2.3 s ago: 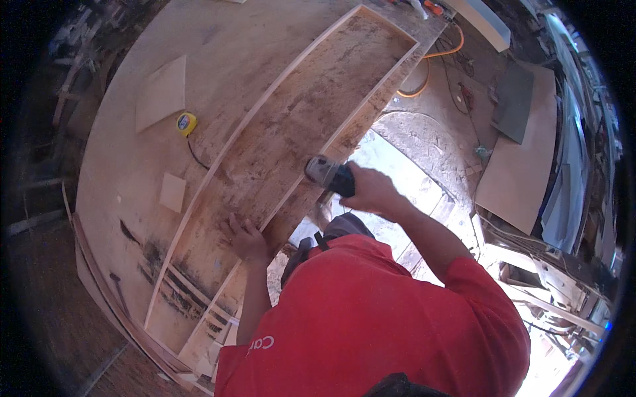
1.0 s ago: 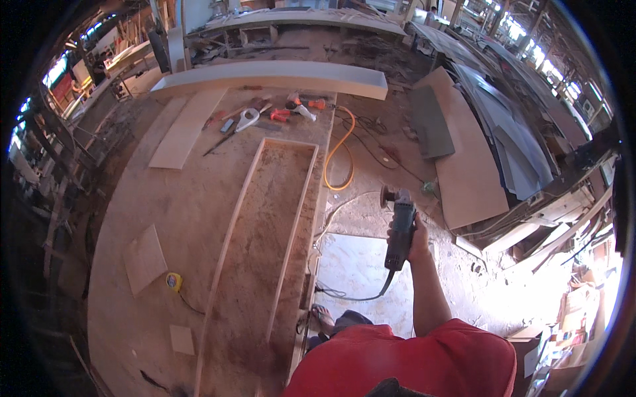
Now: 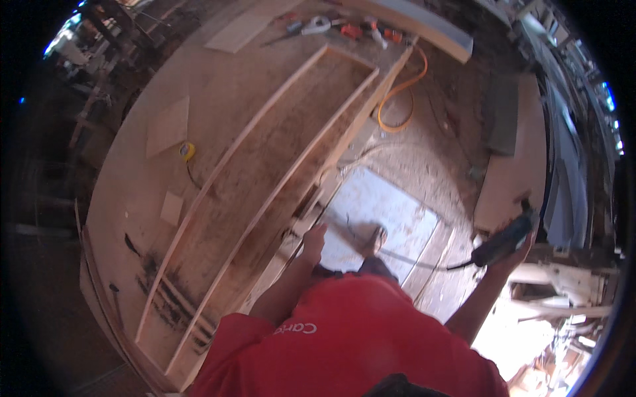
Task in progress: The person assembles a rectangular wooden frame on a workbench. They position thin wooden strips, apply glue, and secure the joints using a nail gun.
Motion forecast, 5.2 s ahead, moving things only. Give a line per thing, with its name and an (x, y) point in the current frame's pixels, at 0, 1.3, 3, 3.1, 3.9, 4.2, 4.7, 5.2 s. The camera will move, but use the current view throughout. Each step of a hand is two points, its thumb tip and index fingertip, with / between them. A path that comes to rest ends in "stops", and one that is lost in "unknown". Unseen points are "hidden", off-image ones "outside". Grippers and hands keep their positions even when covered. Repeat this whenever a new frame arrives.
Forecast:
corded angle grinder: (507, 239) (520, 179) (559, 191) (559, 184) (550, 100) (530, 63) (493, 14) outside
left hand: (323, 225)/(325, 228) (317, 206)/(316, 205) (489, 115)/(490, 116) (490, 111)/(490, 112) (492, 51)/(492, 54) (469, 31)/(470, 33) outside outside
right hand: (531, 233)/(520, 220) (538, 162)/(523, 161) (566, 185)/(561, 185) (565, 182)/(561, 182) (550, 96)/(549, 100) (528, 56)/(528, 60) (487, 8)/(487, 12) outside

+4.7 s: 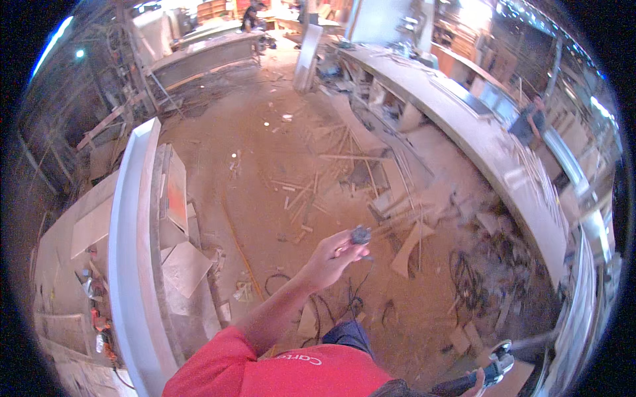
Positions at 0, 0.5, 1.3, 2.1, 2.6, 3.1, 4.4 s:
corded angle grinder: (481, 376) (416, 163) (350, 91) (309, 68) (276, 54) (250, 42) (249, 32)
left hand: (360, 247)/(365, 241) (262, 222)/(266, 222) (249, 100)/(250, 100) (234, 74)/(234, 75) (220, 65)/(221, 65) (216, 59)/(217, 60) (224, 36)/(225, 37)
right hand: (483, 355)/(482, 354) (412, 156)/(418, 154) (346, 87)/(352, 86) (305, 68)/(311, 66) (271, 54)/(277, 52) (247, 42)/(251, 41) (246, 33)/(250, 33)

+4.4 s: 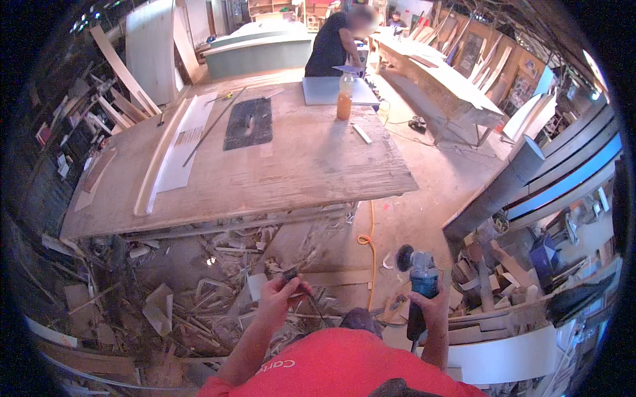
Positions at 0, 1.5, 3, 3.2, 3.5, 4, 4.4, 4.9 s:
corded angle grinder: (422, 291) (342, 172) hidden hidden hidden hidden hidden hidden
left hand: (294, 281)/(299, 279) (286, 286)/(265, 290) outside/(356, 388) outside outside outside outside unknown
right hand: (410, 296)/(421, 282) (336, 164)/(336, 164) (216, 388)/(213, 385) outside outside outside unknown

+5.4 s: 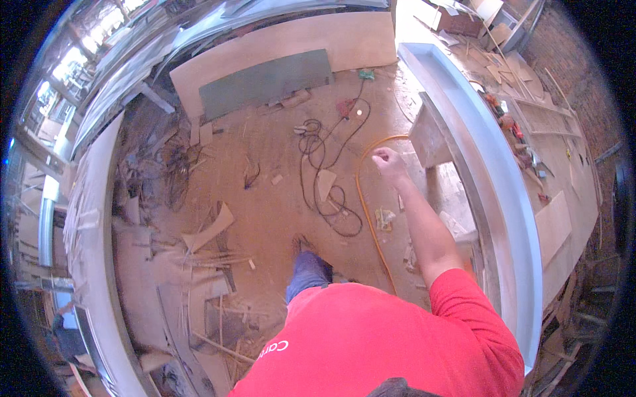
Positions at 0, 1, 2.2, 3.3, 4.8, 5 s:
left hand: (292, 324)/(289, 326) (290, 120)/(289, 124) (389, 44)/(386, 47) (451, 44)/(448, 45) (468, 39)/(465, 39) (471, 35)/(469, 36)
right hand: (381, 163)/(382, 158) (371, 76)/(374, 79) (452, 73)/(452, 77) (478, 88)/(477, 91) (515, 58)/(516, 60) (513, 57)/(514, 59)

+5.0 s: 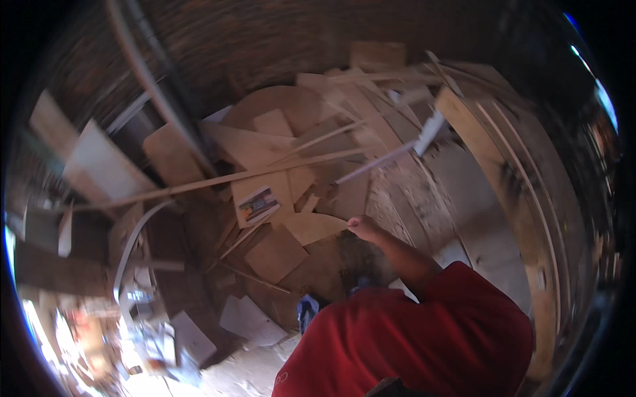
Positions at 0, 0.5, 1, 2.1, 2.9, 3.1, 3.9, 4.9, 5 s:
left hand: (295, 333)/(296, 336) (237, 250)/(237, 252) (353, 252)/(353, 252) (440, 157)/(438, 155) (449, 108)/(445, 107) (458, 92)/(452, 83) (459, 90)/(465, 76) (474, 63)/(482, 54) (475, 65)/(481, 55)
right hand: (356, 230)/(358, 226) (401, 354)/(401, 353) (432, 307)/(431, 309) (460, 258)/(458, 259) (488, 229)/(486, 228) (485, 220)/(483, 220) (485, 159)/(485, 164) (504, 89)/(498, 88) (505, 88)/(500, 87)

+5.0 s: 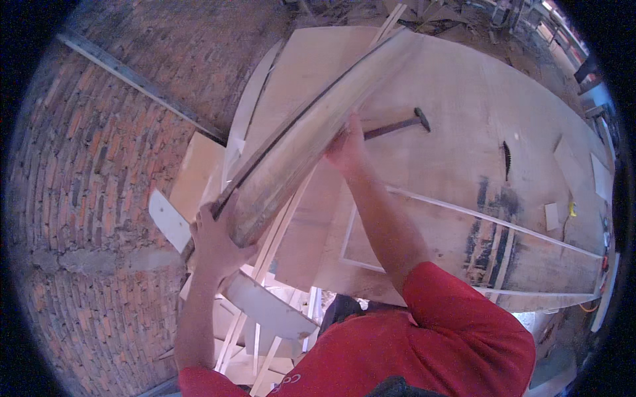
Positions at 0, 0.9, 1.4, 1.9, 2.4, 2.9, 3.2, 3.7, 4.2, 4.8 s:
long wooden T-shaped guide with white crosspiece: (306, 139) (398, 113) (418, 139) (423, 131) (405, 124) (356, 93) (346, 100) (359, 84) stops
long thin wooden strip: (288, 208) (288, 208) (298, 191) (319, 162) (262, 157) (289, 143) (306, 150) (457, 233) (487, 263) (481, 257)
left hand: (249, 248)/(231, 191) (389, 192)/(368, 152) (273, 243)/(263, 239) (283, 240)/(274, 234) (221, 217)/(219, 213) (225, 261)/(226, 259) (234, 285)/(233, 281) (290, 280)/(286, 277) (358, 259)/(354, 254) (382, 257)/(380, 251)
right hand: (338, 119)/(328, 121) (382, 251)/(386, 212) (427, 258)/(427, 221) (432, 251)/(433, 214) (405, 249)/(403, 211) (316, 192)/(318, 162) (307, 177)/(317, 156) (481, 253)/(471, 243) (504, 282)/(501, 280) (504, 281)/(500, 279)

